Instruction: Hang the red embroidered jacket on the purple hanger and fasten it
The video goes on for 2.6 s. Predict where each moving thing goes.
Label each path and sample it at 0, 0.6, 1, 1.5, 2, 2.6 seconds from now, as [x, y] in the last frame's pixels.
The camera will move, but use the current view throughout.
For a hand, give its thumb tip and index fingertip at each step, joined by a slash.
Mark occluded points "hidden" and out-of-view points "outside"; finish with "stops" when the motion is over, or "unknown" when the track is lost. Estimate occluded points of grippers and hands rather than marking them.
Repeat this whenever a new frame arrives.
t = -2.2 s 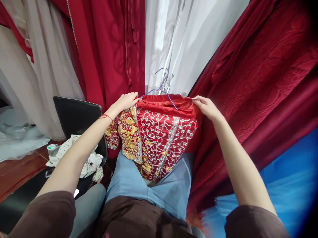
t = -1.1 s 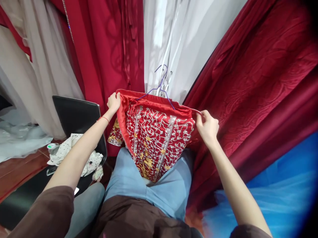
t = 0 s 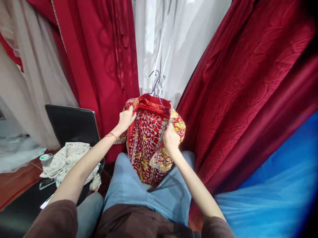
red embroidered jacket: [157, 132] [144, 131] [149, 133] [155, 132] [150, 122] [153, 130]
left hand: [135, 112]/[132, 107] [167, 105]/[166, 100] [165, 101]/[165, 96] [155, 104]/[157, 95] unknown
right hand: [169, 130]/[168, 124] [185, 125]/[184, 127] [199, 113]/[195, 118] [154, 130]/[156, 130] [176, 101]/[176, 103] [151, 118]/[154, 112]

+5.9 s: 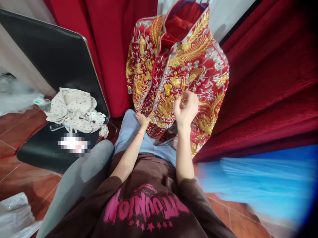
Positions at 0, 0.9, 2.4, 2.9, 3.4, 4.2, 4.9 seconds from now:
red embroidered jacket: [176, 76] [171, 77] [171, 80] [167, 78] [168, 80] [168, 78] [169, 78]
left hand: [151, 115]/[143, 112] [168, 91]/[165, 92] [162, 92]/[154, 78] [145, 116]/[145, 117] [152, 120]/[148, 121] [155, 120]/[153, 123] [157, 122]/[155, 124]
right hand: [182, 98]/[183, 94] [156, 122]/[156, 119] [164, 120]/[162, 123] [157, 123]/[157, 126] unknown

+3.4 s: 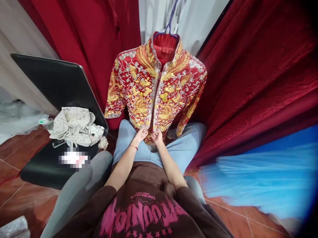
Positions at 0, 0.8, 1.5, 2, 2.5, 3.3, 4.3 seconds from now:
left hand: [148, 127]/[144, 128] [150, 126]/[148, 130] [153, 128]/[150, 131] [153, 128]/[152, 128] [151, 127]/[149, 126] [151, 126]/[151, 126] [156, 128]/[155, 127]

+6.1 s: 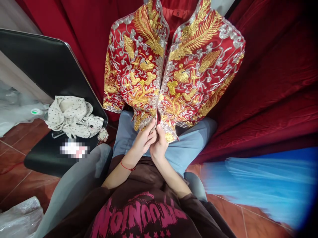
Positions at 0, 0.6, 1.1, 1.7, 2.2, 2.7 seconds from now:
red embroidered jacket: [168, 69] [166, 71] [162, 70] [160, 70] [160, 70] [161, 72]
left hand: [156, 119]/[149, 133] [160, 123]/[153, 130] [150, 119]/[147, 114] [154, 123]/[153, 121] [153, 124]/[152, 122] [158, 125]/[161, 131]

